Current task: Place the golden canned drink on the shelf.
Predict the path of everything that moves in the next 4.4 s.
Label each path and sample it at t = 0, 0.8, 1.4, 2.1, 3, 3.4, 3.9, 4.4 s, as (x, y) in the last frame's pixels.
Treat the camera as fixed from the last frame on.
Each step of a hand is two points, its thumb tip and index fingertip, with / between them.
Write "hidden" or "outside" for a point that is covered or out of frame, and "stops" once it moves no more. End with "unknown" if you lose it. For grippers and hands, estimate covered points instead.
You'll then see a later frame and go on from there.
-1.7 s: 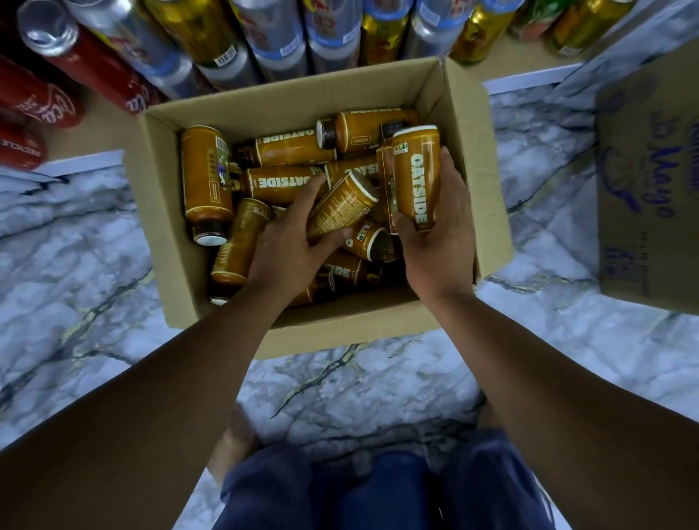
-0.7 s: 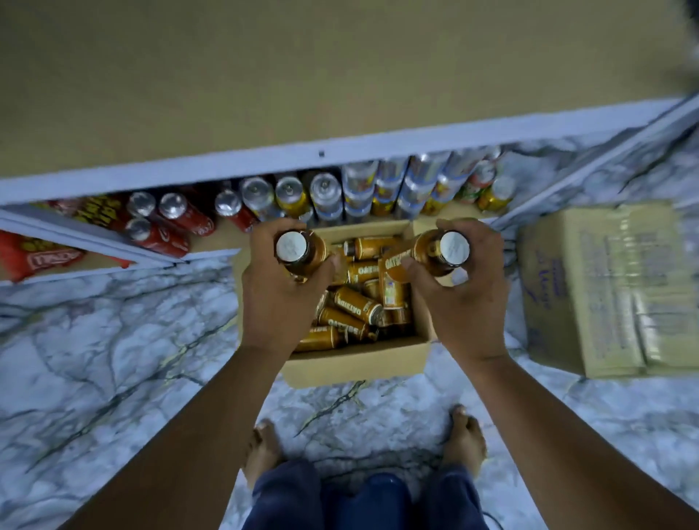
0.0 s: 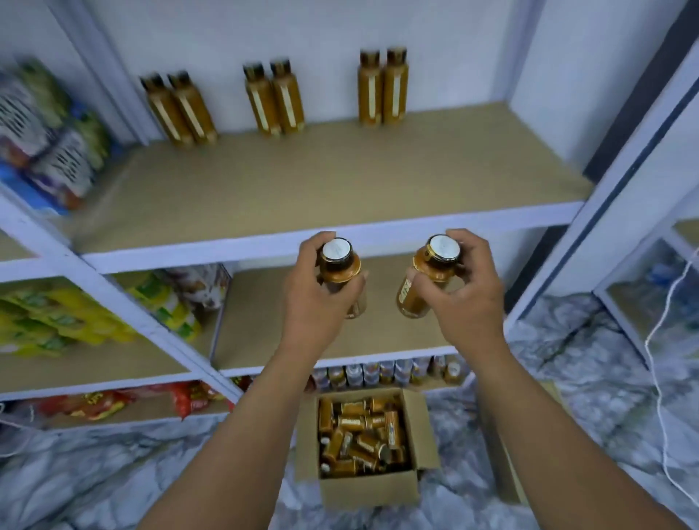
golden Oatside bottle: (343, 278) (325, 166) (331, 145) (343, 138) stops
golden Oatside bottle: (427, 276) (402, 159) (388, 140) (388, 137) (390, 138) (387, 138) (380, 140) (380, 135)
left hand: (365, 276)/(338, 239) (344, 149)/(322, 111) (348, 149)/(312, 100) (353, 163)/(322, 109) (354, 167)/(313, 113) (356, 169)/(315, 115) (358, 170)/(321, 115) (358, 146)/(316, 94)
right hand: (411, 274)/(443, 236) (387, 148)/(403, 105) (371, 147)/(399, 93) (374, 158)/(409, 106) (379, 162)/(409, 107) (378, 161)/(407, 109) (374, 166)/(397, 107) (374, 144)/(405, 91)

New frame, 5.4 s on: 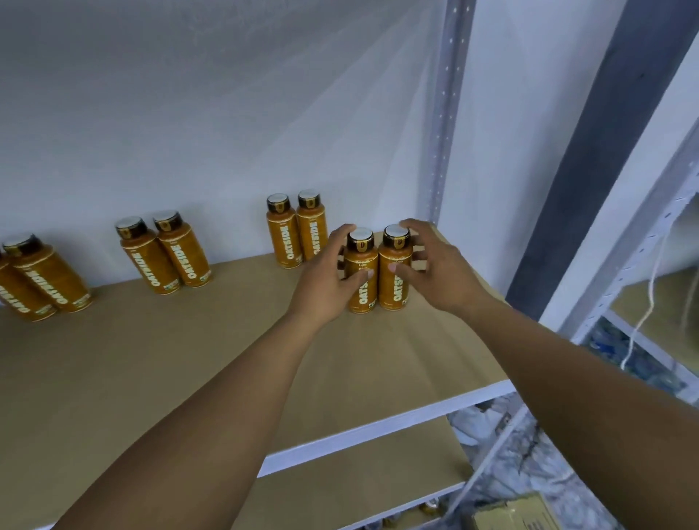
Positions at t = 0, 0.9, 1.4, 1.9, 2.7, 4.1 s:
golden Oatside bottle: (362, 271) (381, 212) (381, 211) (380, 211) (379, 210) (370, 226)
golden Oatside bottle: (394, 268) (406, 209) (406, 207) (403, 206) (404, 206) (398, 220)
left hand: (373, 269)/(353, 224) (388, 211)/(372, 177) (388, 210)/(372, 176) (386, 210)/(368, 176) (385, 212)/(367, 176) (283, 489)/(282, 461)
right hand: (392, 264)/(399, 226) (404, 206)/(411, 175) (403, 208)/(411, 172) (401, 207)/(408, 172) (400, 207)/(407, 171) (326, 467)/(336, 440)

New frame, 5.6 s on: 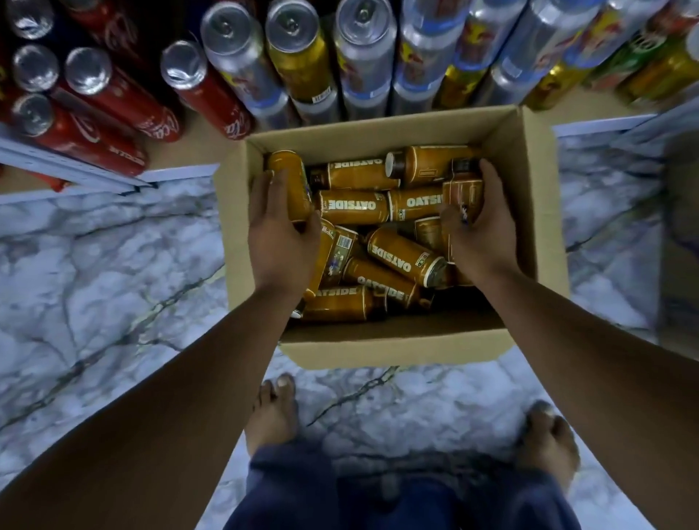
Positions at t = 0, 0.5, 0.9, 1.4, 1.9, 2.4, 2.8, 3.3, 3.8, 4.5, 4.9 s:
golden Oatside bottle: (291, 188) (316, 192) (314, 131) hidden hidden hidden hidden hidden hidden hidden hidden
golden Oatside bottle: (463, 197) (463, 199) (526, 147) hidden hidden hidden hidden hidden hidden hidden hidden
left hand: (315, 211)/(281, 168) (337, 213)/(301, 184) (350, 132)/(288, 67) unknown
right hand: (445, 201)/(485, 158) (446, 205)/(486, 145) (486, 179)/(522, 96) unknown

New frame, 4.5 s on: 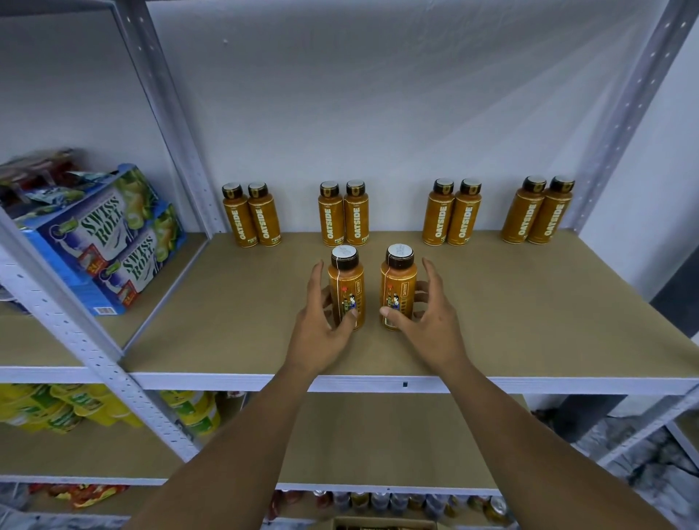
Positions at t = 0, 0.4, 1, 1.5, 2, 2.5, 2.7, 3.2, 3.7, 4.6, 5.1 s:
left hand: (356, 312)/(317, 260) (357, 312)/(314, 261) (360, 309)/(310, 259) (357, 312)/(312, 260) (361, 312)/(311, 260) (359, 310)/(308, 260) (357, 311)/(310, 261) (357, 311)/(311, 261) (359, 309)/(310, 261) (361, 315)/(329, 267) (363, 314)/(331, 265)
right hand: (383, 306)/(427, 257) (379, 309)/(424, 257) (386, 310)/(428, 259) (383, 308)/(428, 256) (383, 306)/(427, 256) (385, 308)/(427, 256) (378, 310)/(429, 253) (381, 307)/(427, 255) (387, 309)/(428, 258) (380, 317)/(409, 263) (380, 317)/(408, 263)

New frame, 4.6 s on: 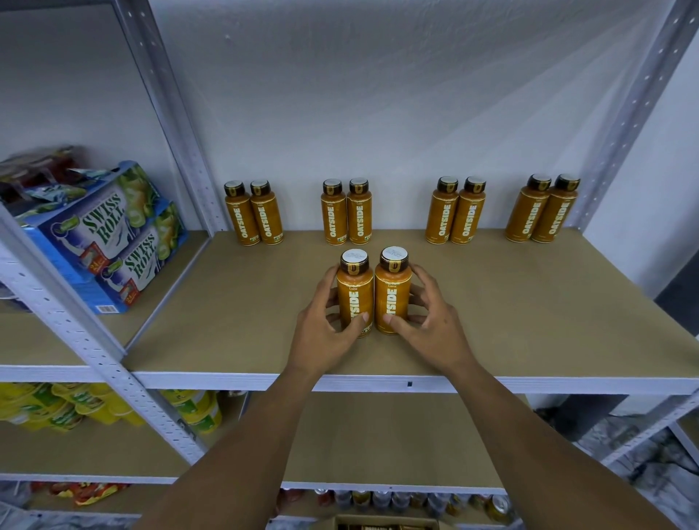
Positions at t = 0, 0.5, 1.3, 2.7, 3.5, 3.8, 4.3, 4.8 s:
golden Oatside bottle: (355, 291) (355, 291) (355, 293) (259, 264) (251, 257) stops
golden Oatside bottle: (392, 290) (392, 290) (392, 293) (290, 263) (279, 256) stops
left hand: (366, 314)/(333, 265) (367, 313)/(335, 264) (362, 292)/(337, 234) (262, 261)/(256, 220) (251, 254)/(242, 214) stops
right hand: (384, 316)/(414, 262) (384, 316)/(413, 262) (389, 290)/(411, 235) (279, 262)/(292, 221) (269, 253)/(282, 213) stops

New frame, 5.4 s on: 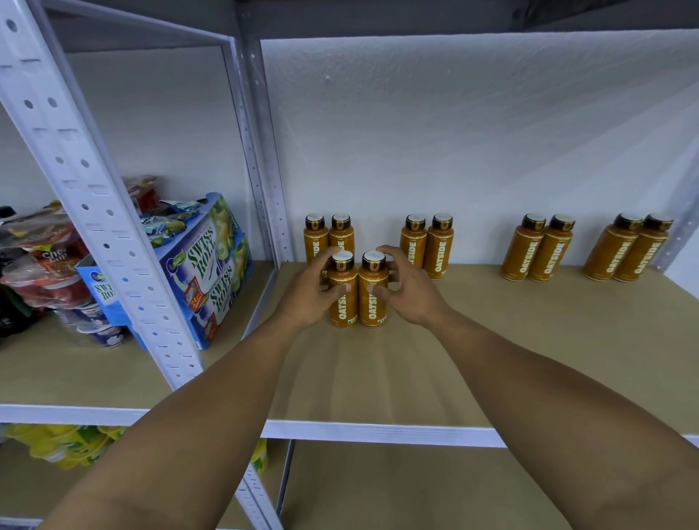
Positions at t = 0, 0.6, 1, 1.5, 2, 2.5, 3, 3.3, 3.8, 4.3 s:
left hand: (349, 286)/(339, 246) (349, 286)/(339, 246) (353, 296)/(328, 245) (366, 345)/(348, 324) (446, 430)/(432, 419) outside outside outside outside outside
right hand: (367, 287)/(378, 247) (369, 286)/(377, 246) (370, 294)/(385, 247) (399, 347)/(399, 330) (503, 446)/(491, 419) outside outside outside outside outside

